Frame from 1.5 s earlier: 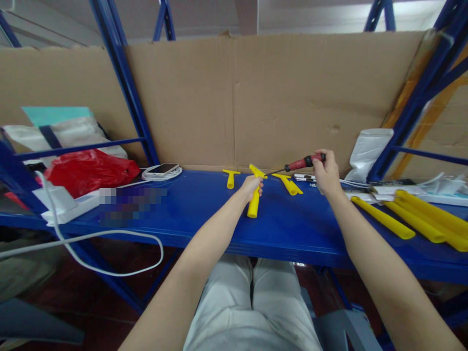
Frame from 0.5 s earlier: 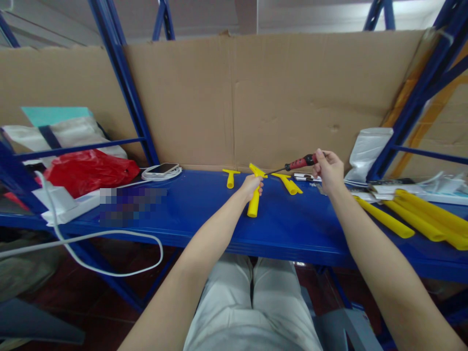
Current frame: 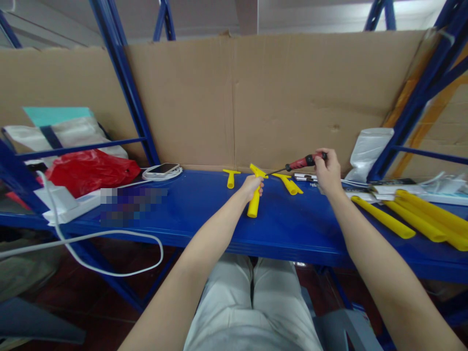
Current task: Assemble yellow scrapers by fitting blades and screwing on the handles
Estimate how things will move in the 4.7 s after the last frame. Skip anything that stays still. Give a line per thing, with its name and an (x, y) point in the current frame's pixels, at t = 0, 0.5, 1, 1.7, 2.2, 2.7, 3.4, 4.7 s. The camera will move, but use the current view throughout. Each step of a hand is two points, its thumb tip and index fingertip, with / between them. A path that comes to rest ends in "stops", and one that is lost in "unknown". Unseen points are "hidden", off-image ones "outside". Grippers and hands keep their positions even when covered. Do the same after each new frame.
right hand: (315, 156)/(316, 151) (320, 147)/(317, 153) (317, 147)/(323, 157) (321, 146)/(325, 158) (320, 146)/(319, 156) (323, 145)/(319, 156) (323, 146)/(320, 156) (320, 147)/(322, 156)

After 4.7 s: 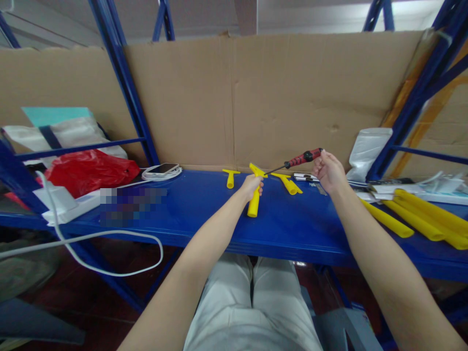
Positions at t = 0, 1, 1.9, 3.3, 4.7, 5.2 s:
red and black screwdriver: (294, 162) (295, 164) (295, 163) (285, 179) (276, 197) (276, 197)
right hand: (319, 147)/(322, 156) (315, 149)/(323, 160) (312, 151)/(317, 156) (295, 164)/(305, 171) (318, 190)/(312, 184) (311, 188)/(309, 190)

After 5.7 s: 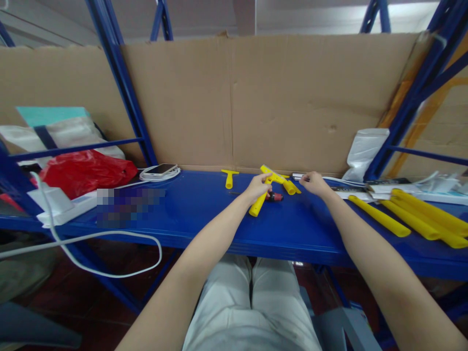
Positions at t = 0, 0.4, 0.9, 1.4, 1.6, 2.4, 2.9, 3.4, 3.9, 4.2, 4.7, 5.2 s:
yellow T-shaped scraper: (264, 191) (267, 192) (267, 191) (268, 191) (268, 191) (267, 189) (270, 182) (257, 188) stops
left hand: (270, 188)/(271, 171) (275, 188)/(279, 172) (277, 187)/(279, 170) (277, 187)/(280, 171) (278, 188)/(281, 172) (274, 185)/(280, 170) (269, 187)/(282, 173) (263, 185)/(265, 166) stops
right hand: (302, 183)/(301, 186) (285, 175)/(285, 177) (283, 176)/(287, 173) (284, 178)/(286, 170) (285, 178)/(287, 170) (286, 176)/(287, 169) (288, 171)/(288, 166) unknown

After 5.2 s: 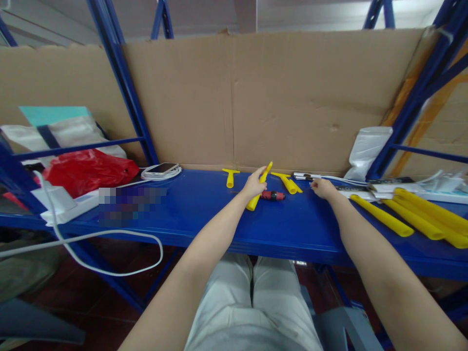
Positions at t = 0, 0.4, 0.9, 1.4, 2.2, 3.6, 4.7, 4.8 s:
yellow T-shaped scraper: (258, 187) (258, 187) (258, 187) (259, 187) (269, 194) (270, 191) (258, 185) (258, 185)
red and black screwdriver: (265, 195) (265, 195) (265, 195) (265, 195) (265, 195) (265, 195) (276, 181) (279, 179)
left hand: (265, 185)/(266, 165) (264, 185)/(267, 165) (264, 185)/(267, 165) (266, 185)/(267, 165) (282, 190)/(283, 173) (280, 186)/(282, 167) (263, 176)/(255, 165) (263, 177)/(255, 166)
right hand: (314, 187)/(310, 188) (315, 188)/(309, 188) (309, 188)/(305, 189) (309, 188)/(304, 189) (283, 174)/(288, 173) (283, 172)/(283, 169) (285, 174)/(292, 176) (291, 165)/(297, 171)

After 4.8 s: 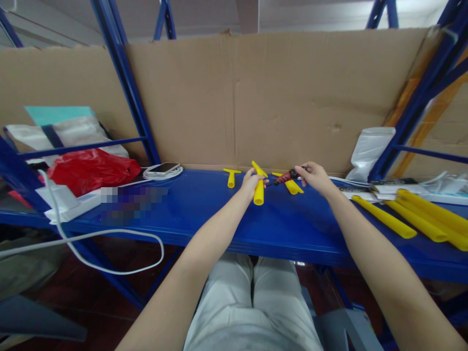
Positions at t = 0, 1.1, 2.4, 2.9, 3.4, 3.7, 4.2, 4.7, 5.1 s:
red and black screwdriver: (281, 179) (299, 163) (299, 162) (297, 162) (297, 163) (295, 160) (296, 164) (294, 160) (295, 164)
left hand: (264, 177)/(256, 166) (269, 184)/(264, 172) (268, 182)/(264, 170) (267, 182)/(262, 169) stops
right hand: (293, 166)/(299, 171) (325, 149)/(322, 151) (320, 151)/(323, 151) (325, 146)/(321, 155) (323, 147)/(322, 157) (323, 148)/(318, 154) (322, 149)/(320, 158) stops

